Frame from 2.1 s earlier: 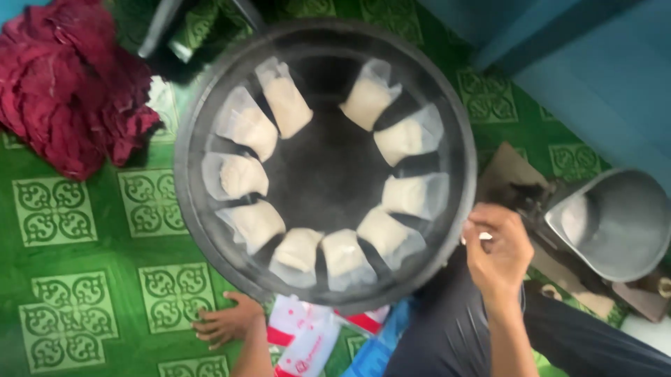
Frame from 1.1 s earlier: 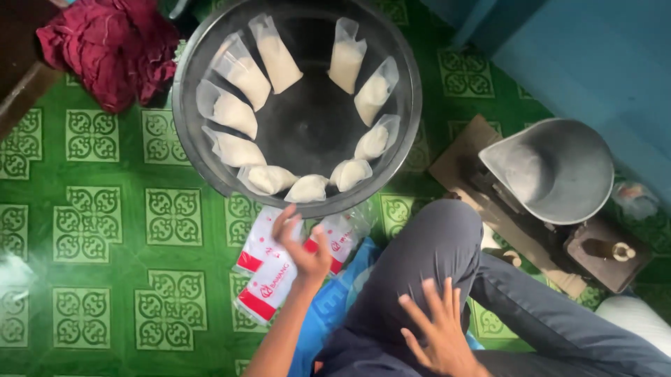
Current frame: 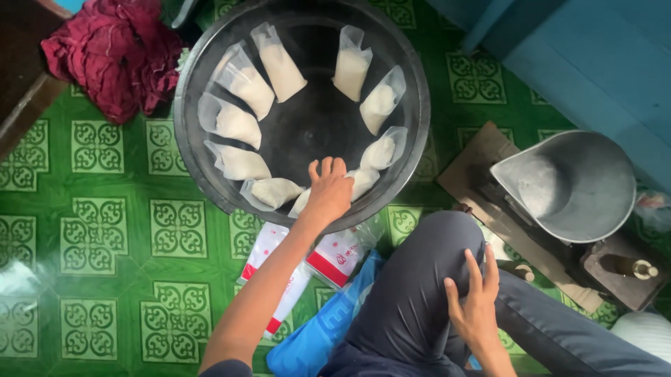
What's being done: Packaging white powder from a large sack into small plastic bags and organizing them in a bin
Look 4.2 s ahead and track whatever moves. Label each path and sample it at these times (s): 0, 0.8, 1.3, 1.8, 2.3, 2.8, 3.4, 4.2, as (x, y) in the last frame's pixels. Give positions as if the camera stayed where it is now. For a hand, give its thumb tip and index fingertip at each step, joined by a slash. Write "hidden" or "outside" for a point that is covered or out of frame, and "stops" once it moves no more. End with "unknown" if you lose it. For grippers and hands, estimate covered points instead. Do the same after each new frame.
small clear plastic bag of white powder: (362, 182) (437, 240) (485, 300) (514, 317) (505, 348) outside (541, 329) (520, 332)
left hand: (346, 188)/(345, 193) (440, 250)/(415, 251) outside/(526, 297) outside/(560, 331) outside/(558, 362) outside outside/(598, 337) outside
right hand: (449, 281)/(468, 252) (482, 258)/(476, 251) (546, 340)/(545, 357) outside/(669, 347) outside outside (614, 367)/(580, 302) (472, 261)/(482, 245)

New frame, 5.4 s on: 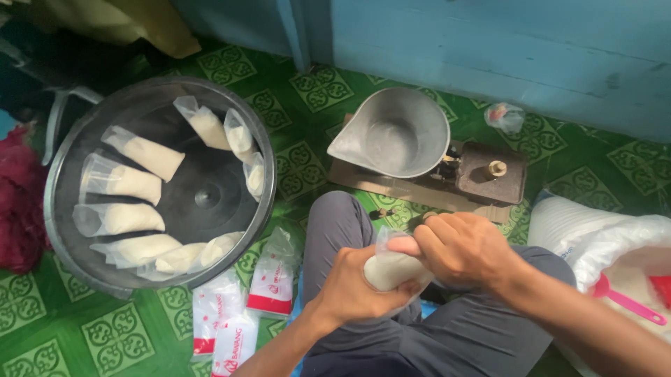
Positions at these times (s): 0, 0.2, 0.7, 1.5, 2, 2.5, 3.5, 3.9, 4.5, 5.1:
small clear plastic bag of white powder: (394, 266) (391, 276) (313, 238) (331, 222) (338, 218) (358, 217) (347, 220) (340, 222) (346, 224) (350, 214)
left hand: (413, 287)/(404, 262) (406, 295)/(397, 269) (334, 260)/(323, 217) (320, 210)/(318, 210) (348, 240)/(342, 176) (344, 220)/(340, 215) (333, 222)/(324, 223) (330, 225)/(325, 218) (333, 223)/(332, 212) (329, 220)/(331, 217)
right hand: (393, 246)/(438, 253) (388, 257)/(439, 251) (326, 242)/(344, 242) (351, 215)/(350, 206) (351, 206)/(355, 208) (374, 205)/(364, 193) (355, 239)/(347, 192) (354, 208)/(357, 208) (348, 240)/(349, 202) (355, 222)/(367, 221)

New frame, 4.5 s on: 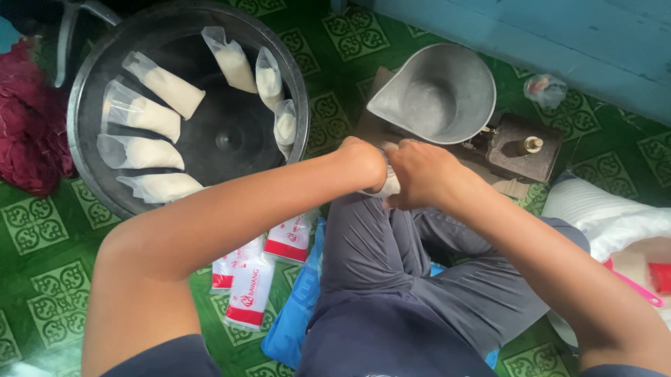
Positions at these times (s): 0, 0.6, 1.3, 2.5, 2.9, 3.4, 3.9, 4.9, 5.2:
left hand: (373, 182)/(369, 170) (366, 178)/(365, 175) (373, 174)/(365, 175) (364, 192)/(358, 191) (368, 185)/(370, 178) (382, 190)/(375, 171) (372, 196)/(368, 181) (382, 201)/(361, 184) (387, 187)/(379, 188)
right hand: (390, 201)/(394, 163) (390, 183)/(401, 183) (396, 177)/(404, 173) (398, 188)/(408, 192) (403, 184)/(407, 190) (401, 183)/(412, 192) (408, 184)/(414, 192) (381, 202)/(393, 196) (400, 198)/(407, 197)

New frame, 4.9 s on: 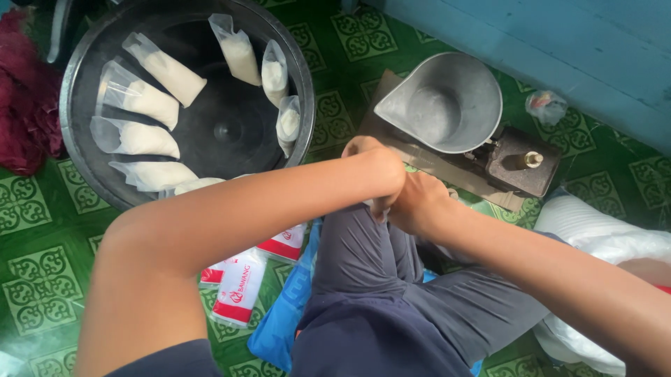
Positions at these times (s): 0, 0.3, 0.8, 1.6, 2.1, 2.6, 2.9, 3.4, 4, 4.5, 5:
small clear plastic bag of white powder: hidden hidden (393, 186) (391, 194) (388, 194) (394, 210) (392, 198) (395, 201) (378, 189) (382, 192) (399, 181)
left hand: (384, 206)/(364, 188) (389, 193)/(381, 192) (365, 205)/(369, 202) (372, 201)/(371, 195) (371, 201)/(362, 199) (383, 221)/(366, 229) (374, 222)/(359, 221) (403, 194)/(376, 217) (383, 190)/(385, 217) (386, 200)/(383, 226) (407, 184)/(393, 209)
right hand: (383, 207)/(395, 202) (401, 204)/(408, 204) (407, 204)/(409, 206) (416, 202)/(420, 204) (407, 210)/(411, 212) (406, 217)/(426, 229) (393, 213)/(424, 230) (398, 196)/(430, 213) (394, 187)/(404, 212) (397, 197)/(405, 221) (415, 195)/(407, 211)

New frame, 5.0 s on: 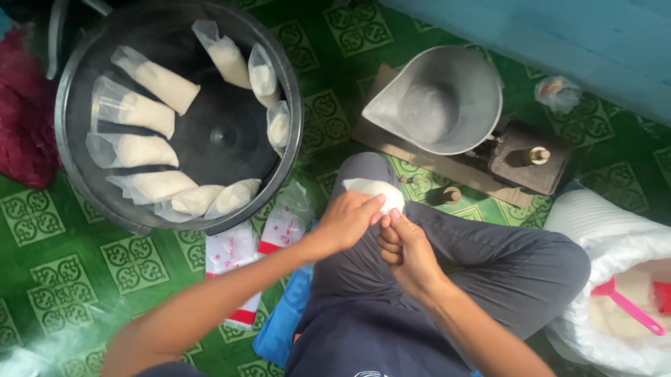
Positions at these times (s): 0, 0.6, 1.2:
small clear plastic bag of white powder: (377, 195) (636, 331) outside
left hand: (384, 198)/(371, 225) (580, 328)/(571, 315) (428, 315)/outside
right hand: (394, 209)/(387, 225) (521, 323)/(512, 337) (568, 373)/outside

